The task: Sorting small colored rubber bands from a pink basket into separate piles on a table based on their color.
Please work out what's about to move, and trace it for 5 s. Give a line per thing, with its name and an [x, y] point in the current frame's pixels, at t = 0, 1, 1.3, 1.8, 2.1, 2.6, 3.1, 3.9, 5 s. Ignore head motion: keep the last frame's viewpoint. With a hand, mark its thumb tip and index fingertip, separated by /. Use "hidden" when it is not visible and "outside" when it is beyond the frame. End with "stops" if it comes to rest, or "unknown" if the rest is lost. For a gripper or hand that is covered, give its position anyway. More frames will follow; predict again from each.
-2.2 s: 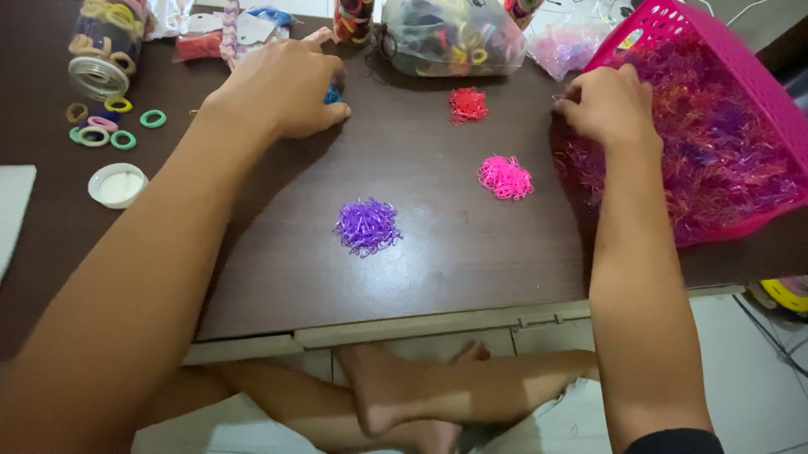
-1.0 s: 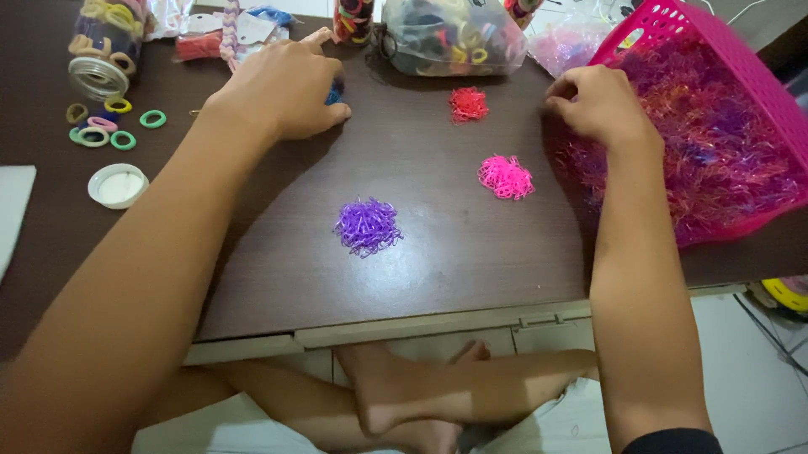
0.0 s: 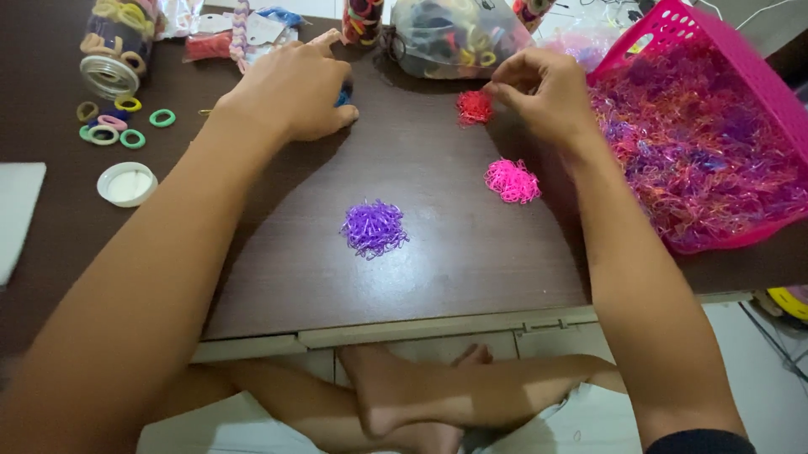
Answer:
small pink rubber band: hidden hidden hidden hidden hidden [564, 100] [561, 99] [514, 140] hidden
right hand: [488, 94]/[492, 81] [487, 121]/[472, 79] [489, 115]/[477, 81] [536, 57]/[530, 43] [577, 101]/[562, 88] [594, 97]/[586, 88] [565, 101]/[569, 92] [523, 140]/[514, 134] [501, 148]/[490, 131]

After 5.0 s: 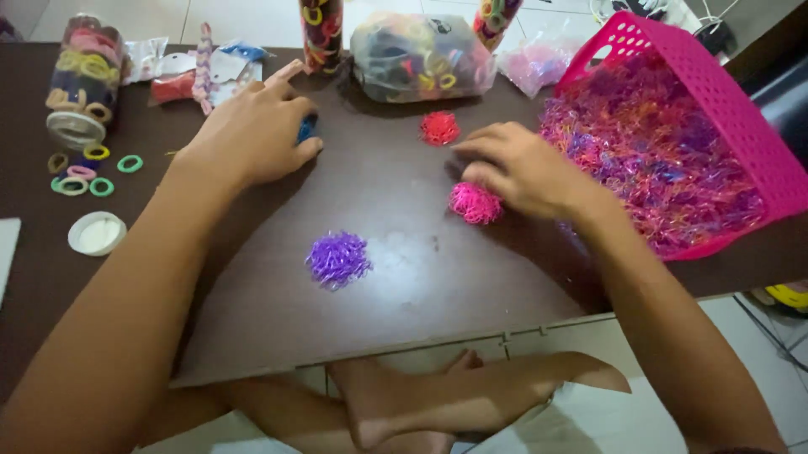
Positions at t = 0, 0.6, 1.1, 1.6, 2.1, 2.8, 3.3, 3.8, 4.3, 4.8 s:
left hand: [312, 142]/[307, 114] [317, 144]/[306, 115] [313, 143]/[306, 113] [327, 101]/[305, 106] [339, 148]/[317, 124] [354, 199]/[358, 188] [350, 208]/[357, 196] [345, 217]/[355, 202] [350, 220]/[360, 199] [355, 223]/[365, 203]
right hand: [463, 169]/[455, 149] [445, 202]/[443, 197] [457, 204]/[454, 167] [464, 206]/[466, 172] [465, 204]/[471, 170] [556, 85]/[542, 74] [612, 246]/[605, 231] [614, 292]/[598, 282] [605, 295]/[598, 279] [610, 293]/[610, 292]

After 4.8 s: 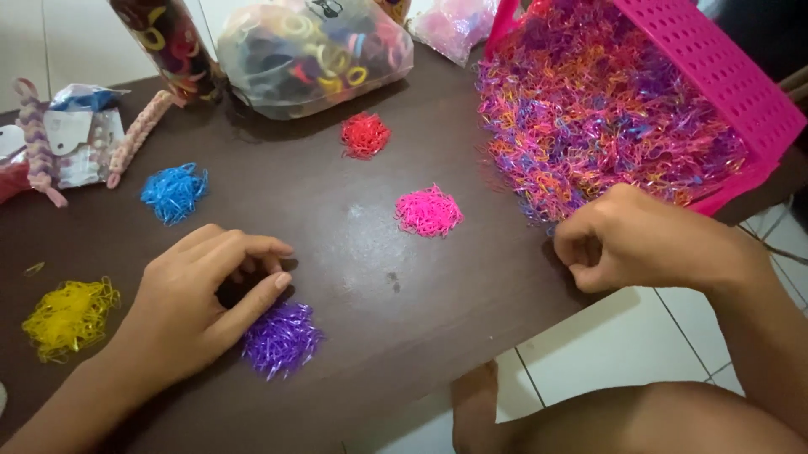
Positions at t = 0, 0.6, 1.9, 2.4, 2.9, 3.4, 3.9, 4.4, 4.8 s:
small yellow rubber band: hidden hidden hidden hidden hidden [544, 185] [397, 259] [290, 322] [166, 254]
left hand: [279, 284]/[286, 256] [279, 287]/[286, 260] [274, 311]/[270, 311] [314, 345]/[303, 289] [325, 353]/[316, 312] [327, 355]/[317, 313] [323, 347]/[308, 275] [281, 343]/[268, 317] [138, 269]/[145, 250]
right hand: [590, 278]/[590, 278] [576, 281]/[556, 261] [517, 198]/[515, 180] [590, 207]/[582, 195] [559, 194]/[564, 183] [560, 183]/[561, 170] [415, 263]/[406, 255] [316, 321]/[308, 318] [332, 307]/[322, 295]

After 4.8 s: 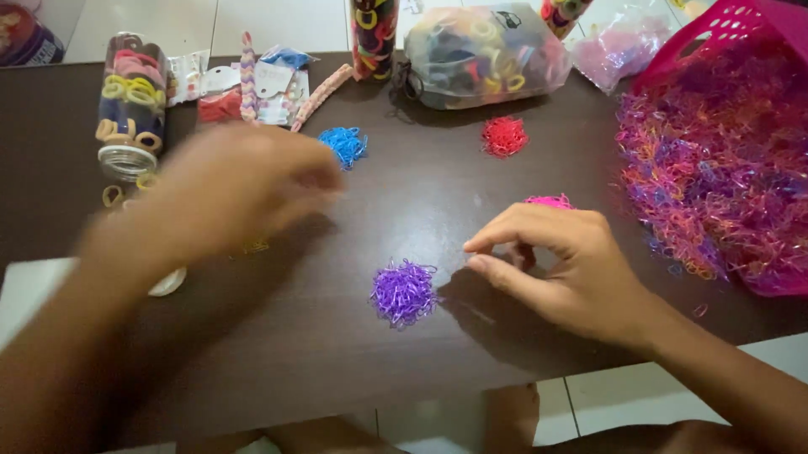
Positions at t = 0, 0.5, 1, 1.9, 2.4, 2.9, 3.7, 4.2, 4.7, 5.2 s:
small blue rubber band: hidden hidden hidden hidden [636, 221] [582, 180] [454, 255] [322, 124] hidden hidden
left hand: [319, 200]/[328, 186] [221, 163]/[235, 151] [261, 183]/[221, 194] [389, 222]/[362, 231] [390, 220]/[364, 229] [397, 222]/[383, 215] [439, 272]/[453, 259] [307, 122]/[301, 117] [372, 157]/[372, 120] [370, 149]/[381, 114]
right hand: [479, 270]/[475, 257] [492, 269]/[485, 261] [568, 225]/[556, 206] [668, 247]/[660, 222] [657, 228]/[656, 217] [592, 188]/[587, 187] [459, 269]/[458, 237] [506, 240]/[498, 210] [538, 222]/[538, 194] [676, 153]/[669, 128]

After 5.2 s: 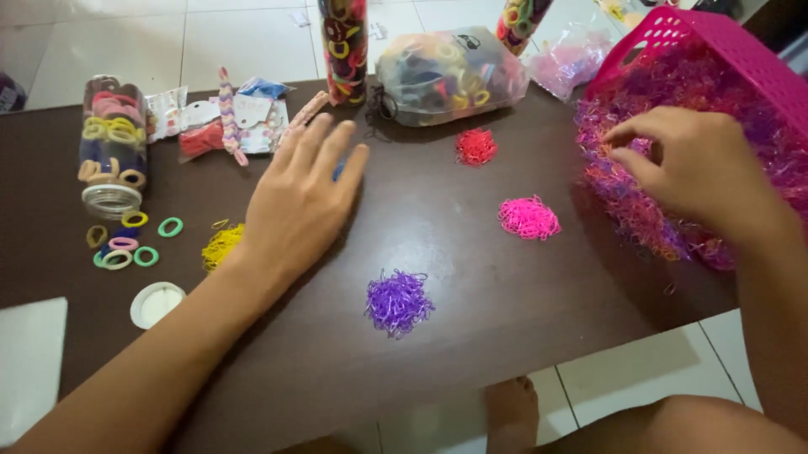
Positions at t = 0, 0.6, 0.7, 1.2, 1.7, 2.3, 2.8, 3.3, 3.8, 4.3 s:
small red rubber band: hidden [570, 165] [560, 153] [494, 119] hidden hidden hidden hidden hidden hidden
left hand: [347, 173]/[356, 140] [390, 242]/[392, 237] [391, 242]/[393, 238] [391, 241]/[388, 244] [387, 247]/[392, 239] [409, 278]/[396, 244] stops
right hand: [624, 156]/[616, 134] [580, 168]/[596, 158] [567, 156]/[570, 149] [502, 125]/[507, 116] [609, 156]/[603, 137] [604, 151]/[598, 139] [603, 138]/[594, 125] [592, 133]/[587, 116] [584, 133]/[592, 121] [589, 141]/[586, 122]

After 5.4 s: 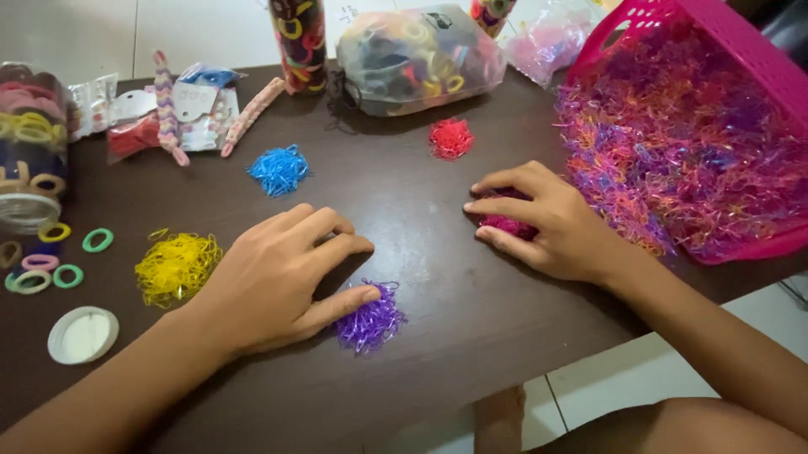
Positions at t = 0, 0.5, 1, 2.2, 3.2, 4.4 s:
left hand: [376, 291]/[364, 252] [393, 350]/[414, 302] [399, 362]/[425, 324] [380, 289]/[375, 245] [373, 275]/[377, 234] [394, 350]/[409, 299]
right hand: [485, 235]/[470, 209] [486, 230]/[476, 217] [492, 220]/[482, 196] [615, 184]/[603, 169] [614, 145]/[610, 122] [596, 195]/[589, 177]

